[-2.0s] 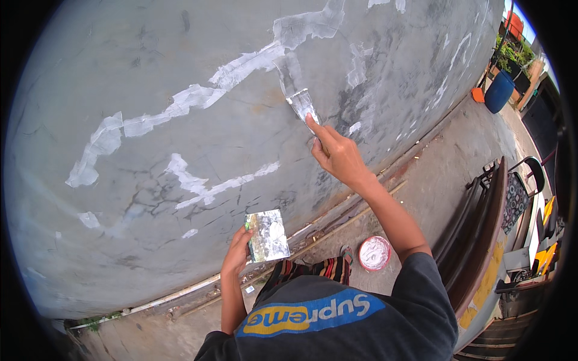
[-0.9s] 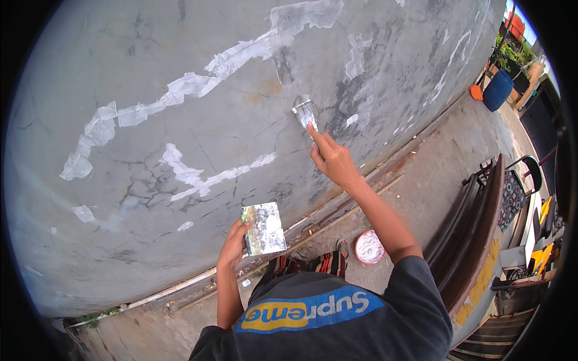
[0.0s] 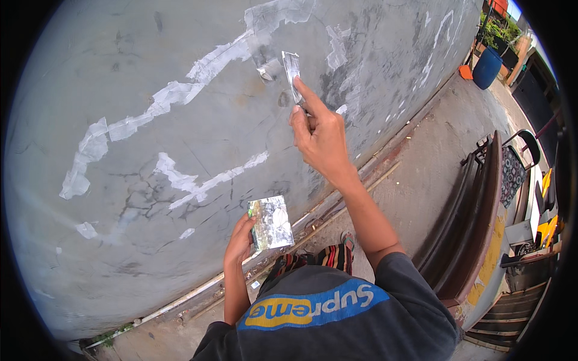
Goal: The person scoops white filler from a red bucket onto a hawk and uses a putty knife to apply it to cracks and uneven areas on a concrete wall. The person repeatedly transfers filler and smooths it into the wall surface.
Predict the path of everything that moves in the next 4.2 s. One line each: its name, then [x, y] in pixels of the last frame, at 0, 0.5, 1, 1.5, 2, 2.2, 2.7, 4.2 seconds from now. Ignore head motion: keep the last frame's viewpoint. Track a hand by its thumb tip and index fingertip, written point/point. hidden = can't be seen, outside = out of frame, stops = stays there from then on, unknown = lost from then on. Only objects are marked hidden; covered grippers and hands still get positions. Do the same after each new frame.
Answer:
putty knife with wooden handle: [297, 90] [291, 81] [290, 92] [310, 117] [302, 90] [283, 74] [288, 69] [287, 81]
right hand: [295, 116]/[297, 86] [281, 108]/[289, 77] [292, 120]/[286, 84] [316, 136]/[308, 106] [306, 116]/[298, 83] [289, 103]/[283, 73] [303, 98]/[288, 64] [294, 109]/[286, 79]

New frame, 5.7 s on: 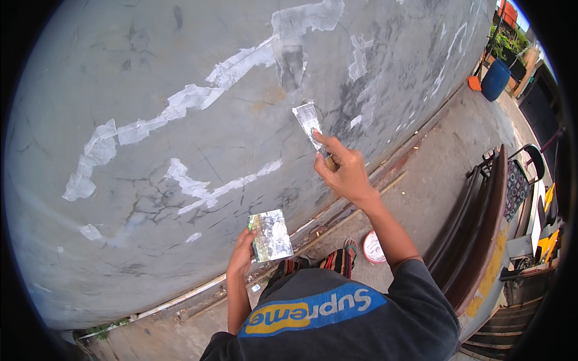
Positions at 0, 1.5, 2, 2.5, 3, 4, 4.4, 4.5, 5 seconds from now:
putty knife with wooden handle: [314, 135] [316, 147] [302, 146] [254, 139] [263, 138] [244, 130] [239, 155] [242, 131] [232, 129]
right hand: [318, 152]/[314, 129] [322, 158]/[318, 140] [303, 165]/[301, 143] [265, 159]/[251, 134] [270, 154]/[257, 131] [250, 156]/[240, 128] [246, 171]/[238, 145] [244, 160]/[238, 129] [235, 157]/[229, 126]

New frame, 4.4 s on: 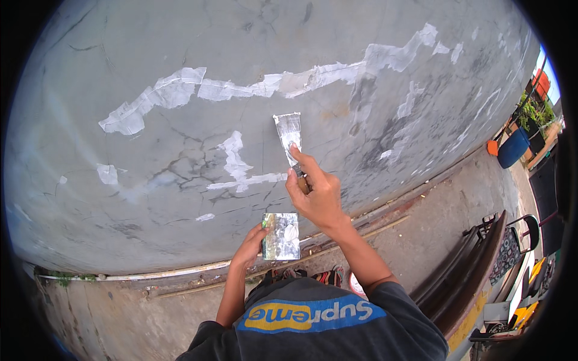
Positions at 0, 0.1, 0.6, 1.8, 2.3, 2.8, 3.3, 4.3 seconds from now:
putty knife with wooden handle: [293, 150] [307, 129] [301, 124] [293, 90] [292, 82] [290, 85] [312, 86] [309, 93]
right hand: [292, 167]/[296, 140] [299, 156]/[305, 126] [295, 149]/[299, 121] [322, 108]/[292, 91] [322, 99]/[291, 82] [326, 114]/[295, 88] [338, 115]/[315, 93] [347, 104]/[309, 88]

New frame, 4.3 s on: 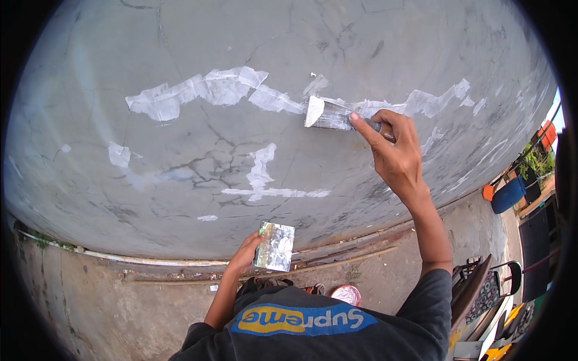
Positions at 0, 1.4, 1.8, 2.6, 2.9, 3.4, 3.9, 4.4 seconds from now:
putty knife with wooden handle: [348, 119] [345, 104] [353, 97] [323, 229] [303, 227] [299, 240] [310, 257] [349, 302]
filler-stained rectangular hawk plate: [274, 246] [279, 244] [282, 244] [275, 235] [277, 237] [272, 232] [286, 241] [310, 278]
left hand: [263, 236]/[269, 231] [268, 233]/[275, 230] [269, 233]/[276, 229] [261, 225]/[274, 220] [266, 224]/[279, 223] [260, 222]/[271, 221] [276, 233]/[285, 228] [301, 269]/[309, 264]
right hand: [378, 136]/[352, 115] [368, 111]/[368, 100] [381, 103]/[381, 97] [329, 241]/[329, 223] [307, 240]/[308, 228] [303, 251]/[304, 238] [313, 266]/[316, 252] [356, 298]/[348, 305]

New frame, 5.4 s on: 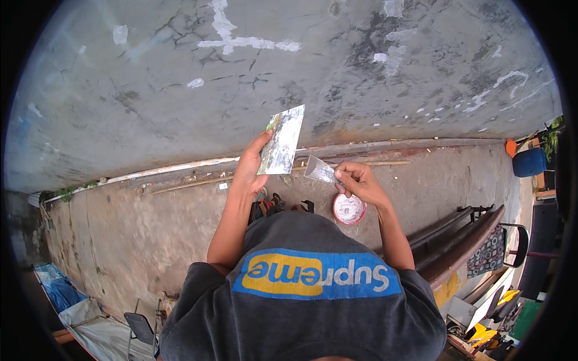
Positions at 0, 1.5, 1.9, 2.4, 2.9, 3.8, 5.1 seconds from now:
putty knife with wooden handle: [331, 175] [272, 130] [273, 127] [261, 124] [256, 117] [246, 134] [260, 4]
filler-stained rectangular hawk plate: [282, 141] [225, 111] [231, 112] [223, 113] [227, 122] [244, 134] [199, 142]
left hand: [269, 132]/[279, 129] [210, 112]/[215, 105] [216, 115]/[221, 105] [208, 113]/[214, 105] [209, 113]/[219, 108] [234, 121]/[239, 120] [190, 128]/[200, 129]
right hand: [335, 173]/[335, 182] [287, 150]/[273, 129] [287, 149]/[272, 126] [277, 143]/[262, 123] [271, 128]/[261, 106] [259, 142]/[261, 140] [281, 18]/[259, 1]

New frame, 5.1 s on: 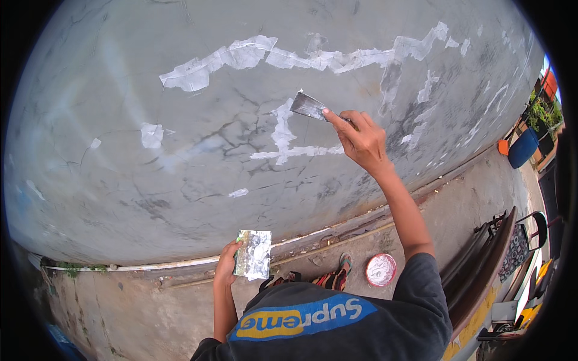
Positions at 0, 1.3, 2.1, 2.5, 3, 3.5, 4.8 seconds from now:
putty knife with wooden handle: [322, 112] [338, 111] [323, 102] [329, 107] [332, 99] [329, 93] [321, 124]
filler-stained rectangular hawk plate: [253, 255] [264, 252] stops
left hand: [240, 241]/[249, 240] [251, 240]/[259, 238] stops
right hand: [341, 126]/[326, 111] [362, 138]/[339, 113] [338, 137]/[322, 106] [346, 129]/[329, 109] [351, 122]/[333, 100] [346, 107]/[332, 87] [327, 142]/[324, 119]

